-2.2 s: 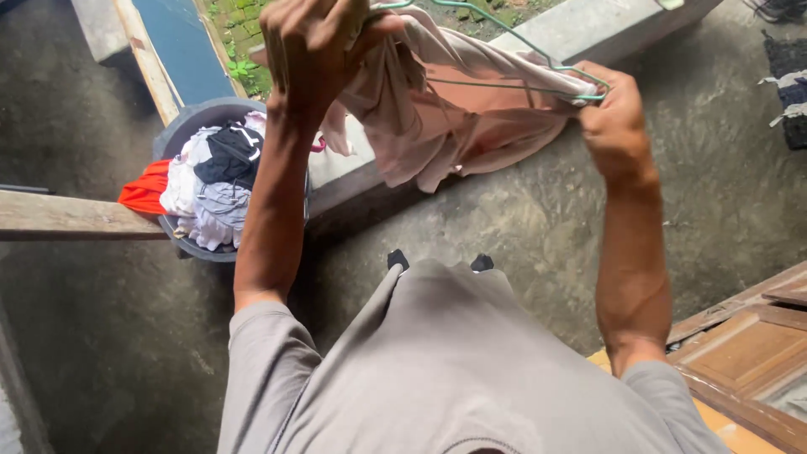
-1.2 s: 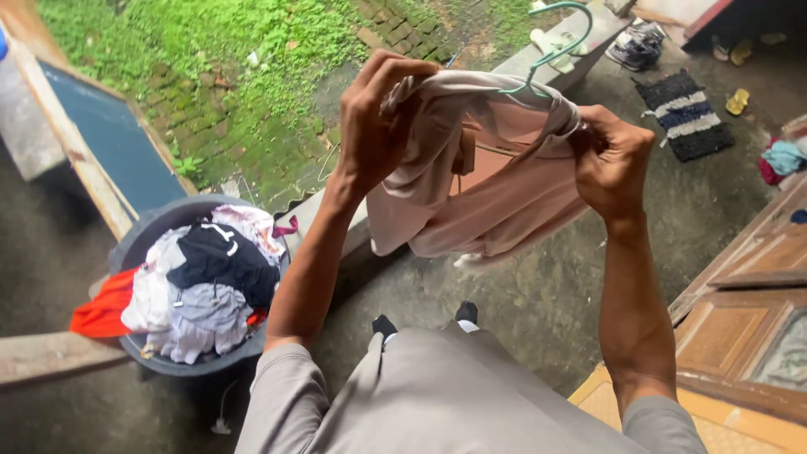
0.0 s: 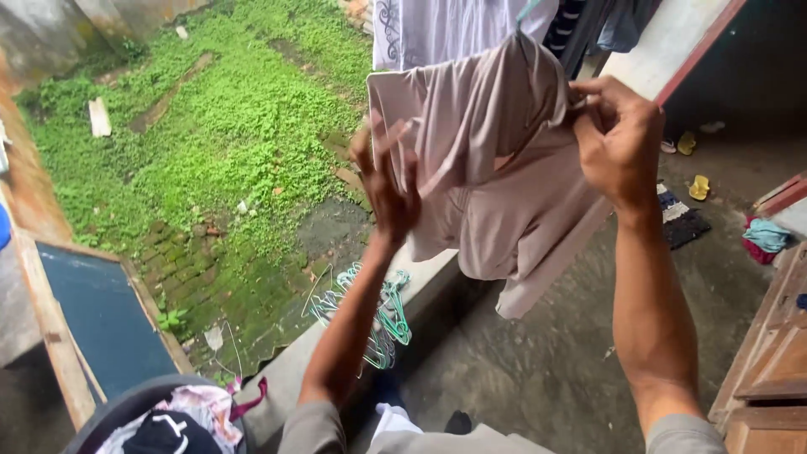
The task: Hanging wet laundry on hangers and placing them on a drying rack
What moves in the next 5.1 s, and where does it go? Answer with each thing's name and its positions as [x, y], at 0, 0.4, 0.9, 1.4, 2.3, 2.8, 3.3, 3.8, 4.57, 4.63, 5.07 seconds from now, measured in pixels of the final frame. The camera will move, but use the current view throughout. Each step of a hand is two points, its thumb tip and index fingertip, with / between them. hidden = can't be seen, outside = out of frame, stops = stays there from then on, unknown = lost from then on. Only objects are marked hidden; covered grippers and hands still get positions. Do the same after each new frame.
dusty pink hoodie: [492, 170] [505, 116] [497, 66] outside outside outside hidden hidden hidden hidden hidden
green wire hanger: [520, 28] outside outside outside outside hidden hidden hidden hidden hidden hidden
black long-sleeved shirt with white collar: [170, 435] [170, 435] [170, 435] [170, 435] [170, 435] [170, 435] [170, 435] [170, 435] [93, 419] [87, 420] [71, 397]
left hand: [417, 146]/[407, 126] [436, 12]/[420, 30] outside outside outside [391, 113]/[380, 95] [368, 288]/[359, 278] [230, 385]/[221, 384] [169, 416]/[171, 409] [154, 422]/[158, 413] [30, 420]/[47, 405]
right hand: [573, 106]/[561, 96] [587, 5]/outside outside outside outside [436, 127]/[432, 115] [410, 279]/[407, 268] [330, 359]/[323, 358] [173, 403]/[166, 408] [176, 404]/[165, 405] [184, 401]/[174, 380]

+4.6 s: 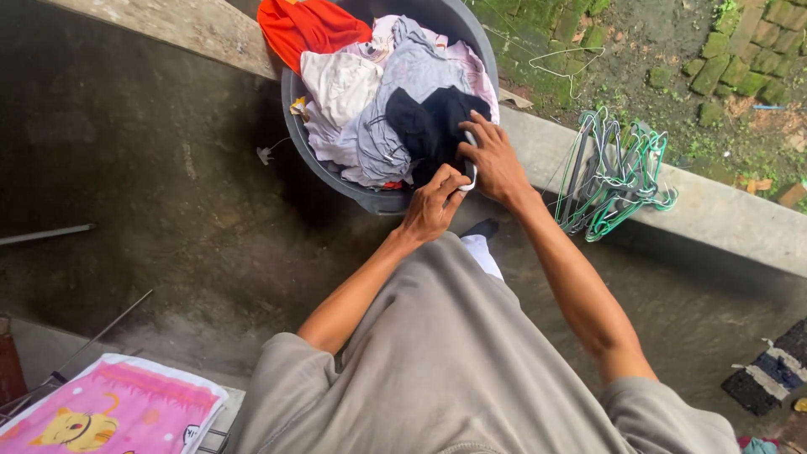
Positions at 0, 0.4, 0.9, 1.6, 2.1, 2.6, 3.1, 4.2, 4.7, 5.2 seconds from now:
black long-sleeved shirt with white collar: [438, 124] [525, 226] outside [564, 305] [509, 266] [482, 242] [474, 202] [497, 180] [528, 179] [612, 169]
pale wire hanger: hidden hidden hidden hidden hidden hidden hidden [685, 181] [697, 267] [715, 334]
left hand: [462, 189]/[471, 185] [551, 268]/[569, 262] outside [626, 336]/[632, 340] [556, 284]/[566, 266] [552, 252]/[557, 242] [557, 203]/[562, 195] [584, 191]/[594, 183] [633, 188]/[636, 179] [730, 223]/[739, 215]
right hand: [466, 164]/[461, 156] [557, 295]/[577, 273] unknown

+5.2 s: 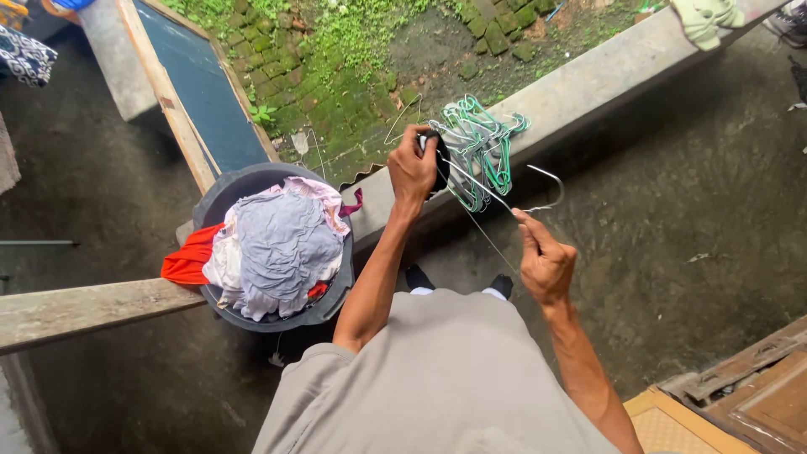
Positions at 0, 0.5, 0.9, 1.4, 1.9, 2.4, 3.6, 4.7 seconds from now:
black long-sleeved shirt with white collar: [435, 161] [509, 209] [509, 226] [414, 198] [414, 225] [460, 217] [531, 223] [417, 149]
pale wire hanger: [494, 208] [549, 208] [615, 173] [548, 193] [493, 184] [436, 159] [498, 173] [387, 91]
left hand: [435, 139]/[431, 131] [528, 163]/[495, 150] [534, 146]/[488, 151] [542, 173]/[502, 174] [436, 133]/[412, 157] [408, 134]/[397, 163] [505, 146]/[483, 179] [401, 68]/[387, 102]
right hand: [527, 226]/[515, 217] [587, 205]/[553, 204] [804, 171]/[722, 158] [577, 193]/[557, 187] [472, 210]/[453, 192] [577, 210]/[598, 179] [610, 204]/[587, 200] [483, 173]/[484, 176]

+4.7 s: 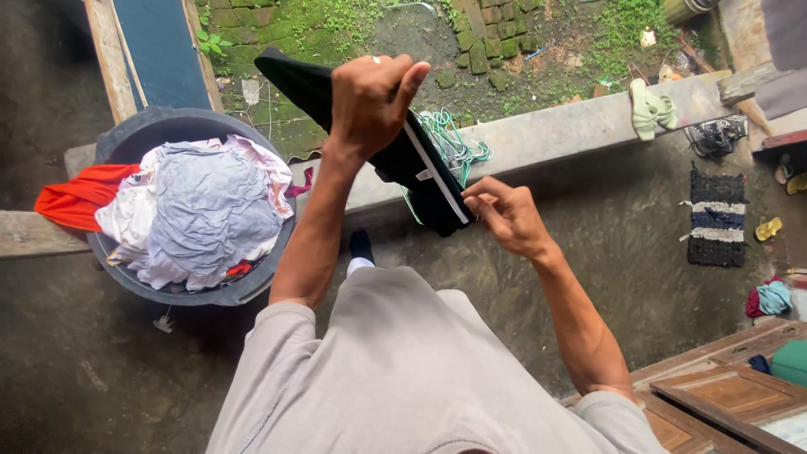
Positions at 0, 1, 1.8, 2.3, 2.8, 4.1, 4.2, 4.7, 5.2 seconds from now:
black long-sleeved shirt with white collar: [410, 158] [454, 143] [489, 169] [485, 163] [456, 147] outside outside outside hidden
pale wire hanger: [397, 88] hidden hidden hidden [506, 104] hidden hidden hidden hidden
left hand: [422, 70]/[393, 98] [486, 102]/[449, 67] [536, 130]/[499, 113] [510, 136]/[496, 106] [403, 101]/[411, 82] outside outside unknown
right hand: [467, 199]/[467, 202] [506, 198]/[520, 180] [555, 191]/[552, 185] [525, 163]/[517, 149] [549, 152]/[556, 129] outside outside unknown

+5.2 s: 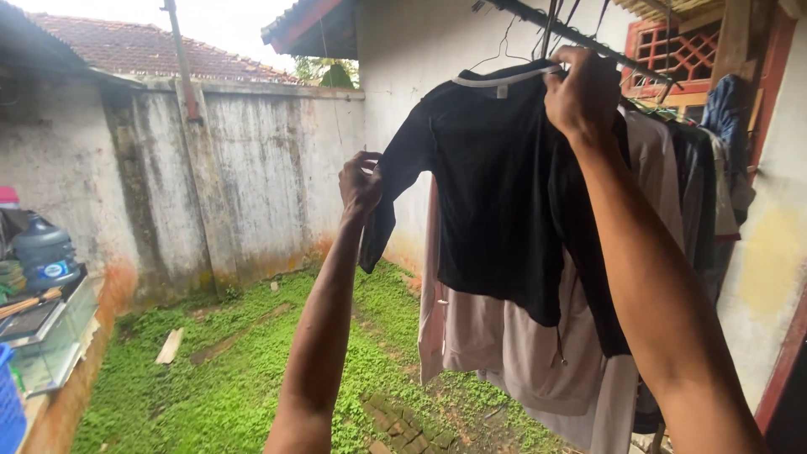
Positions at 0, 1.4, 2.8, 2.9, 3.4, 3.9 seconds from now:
left hand: [379, 168]/[383, 160] outside outside outside outside outside
right hand: [549, 73]/[559, 59] outside outside outside outside outside

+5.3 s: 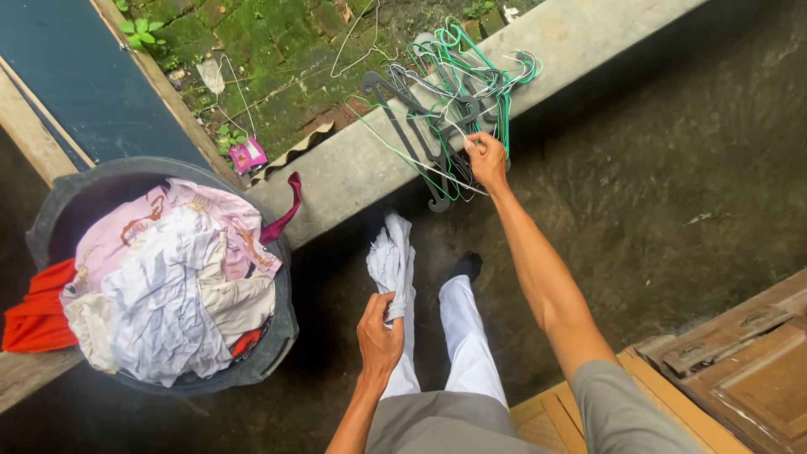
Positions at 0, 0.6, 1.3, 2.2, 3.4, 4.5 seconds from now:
light gray T-shirt: [392, 265] [416, 286] [485, 336] outside outside hidden
gray wire hanger: [454, 126] [482, 248] [565, 385] outside [556, 391] hidden
left hand: [394, 310]/[398, 300] [402, 310]/[398, 295] [507, 318]/[500, 300] unknown
right hand: [466, 141]/[465, 147] [492, 284]/[502, 246] [541, 401]/[526, 395] outside/[529, 435] outside unknown

